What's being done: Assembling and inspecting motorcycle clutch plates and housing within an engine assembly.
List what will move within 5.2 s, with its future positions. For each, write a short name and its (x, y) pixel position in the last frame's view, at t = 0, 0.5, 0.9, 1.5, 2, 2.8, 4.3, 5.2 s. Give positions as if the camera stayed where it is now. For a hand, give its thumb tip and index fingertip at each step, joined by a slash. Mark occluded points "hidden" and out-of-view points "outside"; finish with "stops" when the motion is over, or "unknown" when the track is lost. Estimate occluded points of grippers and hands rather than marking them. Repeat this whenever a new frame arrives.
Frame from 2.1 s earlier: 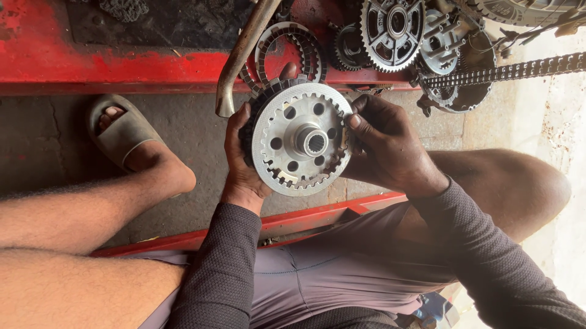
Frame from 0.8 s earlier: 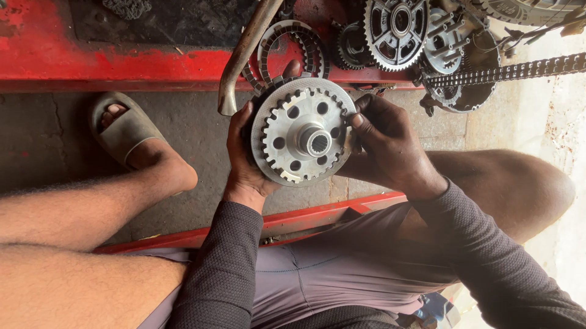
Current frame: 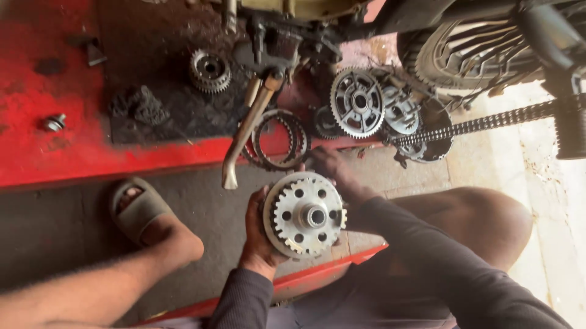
silver splined clutch hub: (308, 215) (280, 213) (276, 216) (287, 209) (290, 213) (301, 219) (300, 219) (289, 222)
toothed steel clutch plate: (302, 215) (277, 213) (271, 216) (278, 206) hidden hidden hidden hidden
dark tabbed friction plate: (277, 139) (276, 147) (343, 118) (284, 217) (284, 214) (295, 220) (291, 218) (279, 227)
left hand: (260, 183)/(302, 169) (232, 189)/(278, 161) (229, 192)/(276, 166) (237, 188)/(275, 163) (243, 186)/(283, 162) (262, 189)/(297, 184) (258, 188)/(296, 182) (250, 194)/(284, 182)
right hand: (312, 156)/(305, 156) (306, 180)/(296, 164) (368, 122)/(358, 112) (324, 186)/(319, 182) (318, 182)/(317, 178) (320, 180)/(317, 180) (319, 181)/(326, 180) (303, 184)/(293, 169)

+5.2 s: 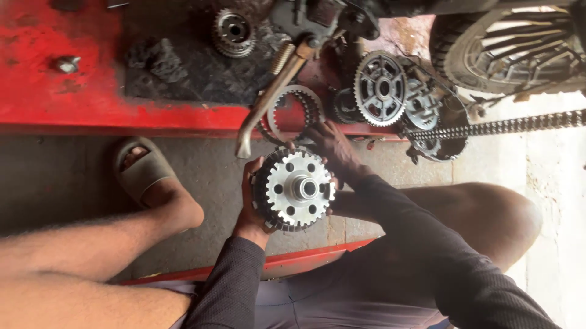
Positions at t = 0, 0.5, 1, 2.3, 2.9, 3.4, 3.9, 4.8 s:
silver splined clutch hub: (297, 188) (290, 186) (287, 180) (252, 184) (273, 180) (293, 184) (297, 181) (297, 177)
dark tabbed friction plate: (291, 189) (285, 186) (281, 181) hidden hidden hidden hidden hidden
toothed steel clutch plate: (296, 113) (310, 97) (306, 159) (270, 181) (287, 178) (295, 184) (297, 180) (300, 177)
left hand: (259, 155)/(295, 147) (245, 155)/(294, 146) (246, 148)/(288, 145) (281, 129)/(314, 117) (282, 139)/(316, 123) (240, 160)/(273, 133) (242, 156)/(270, 127) (244, 151)/(279, 126)
right hand: (310, 154)/(302, 137) (321, 135)/(312, 122) (337, 181)/(336, 177) (303, 207)/(308, 189) (327, 188)/(330, 180) (333, 179)/(336, 174) (334, 173)/(331, 165) (338, 167)/(328, 157)

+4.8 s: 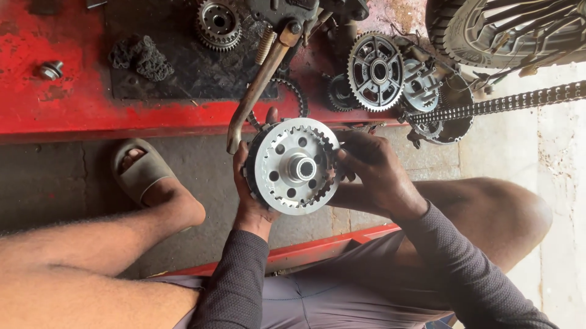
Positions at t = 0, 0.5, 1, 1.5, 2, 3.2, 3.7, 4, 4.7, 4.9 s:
silver splined clutch hub: (296, 167) (295, 168) (294, 168) (293, 167) (299, 177) (288, 183) (286, 178) (284, 177) (284, 171) (285, 173)
toothed steel clutch plate: (298, 166) (297, 168) (294, 166) (291, 166) (294, 179) (284, 185) (282, 179) (280, 179) hidden hidden
dark tabbed friction plate: (277, 105) (277, 105) (277, 105) (277, 105) (277, 105) (286, 109) (311, 90) (373, 60) (277, 173) (278, 174)
left hand: (238, 142)/(275, 116) (240, 143)/(275, 115) (238, 142)/(274, 116) (228, 141)/(268, 113) (260, 152)/(302, 139) (243, 152)/(280, 139) (239, 146)/(285, 133) (233, 144)/(292, 135) (234, 143)/(269, 124) (234, 143)/(267, 123)
right hand: (338, 155)/(328, 144) (337, 156)/(324, 141) (335, 156)/(321, 141) (331, 155)/(320, 137) (326, 142)/(320, 145) (304, 151)/(294, 139) (312, 140)/(310, 112) (391, 97)/(385, 83) (319, 150)/(314, 147) (321, 152)/(316, 145)

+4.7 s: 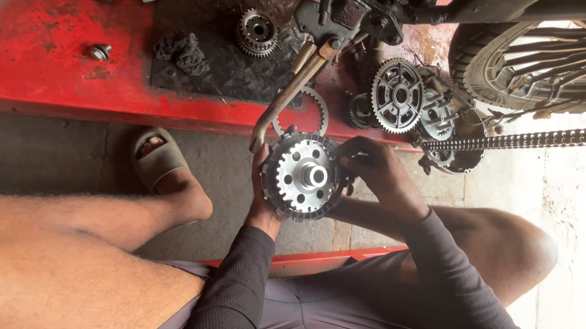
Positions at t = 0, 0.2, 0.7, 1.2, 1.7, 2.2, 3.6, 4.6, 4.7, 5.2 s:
silver splined clutch hub: (305, 176) (306, 178) (307, 179) (308, 178) (308, 173) (298, 169) (284, 167) (290, 172) (291, 173) (297, 171)
dark tabbed friction plate: (305, 175) (304, 177) (305, 178) (304, 177) (304, 170) (299, 164) (286, 167) (287, 172) (290, 172) (296, 168)
toothed steel clutch plate: (299, 113) (299, 113) (299, 113) (299, 113) (299, 113) (299, 113) (299, 113) (376, 147) (344, 161) (305, 171)
left hand: (263, 143)/(296, 130) (263, 143)/(294, 129) (268, 144)/(300, 130) (269, 143)/(300, 129) (263, 143)/(298, 120) (250, 144)/(280, 117) (235, 140)/(276, 120) (240, 137)/(276, 125) (247, 136)/(279, 124) (247, 136)/(276, 118)
right hand: (343, 160)/(338, 157) (344, 162)/(340, 155) (345, 161)/(342, 155) (345, 161)/(340, 158) (344, 159)/(338, 156) (338, 164)/(336, 159) (330, 144)/(331, 133) (407, 131)/(398, 132) (384, 142)/(375, 144) (343, 151)/(333, 154)

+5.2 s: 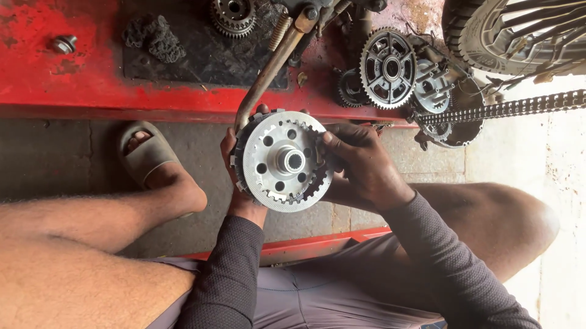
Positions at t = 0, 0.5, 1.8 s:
right hand: (329, 138)/(319, 141) (323, 135)/(311, 129) (323, 137)/(313, 123)

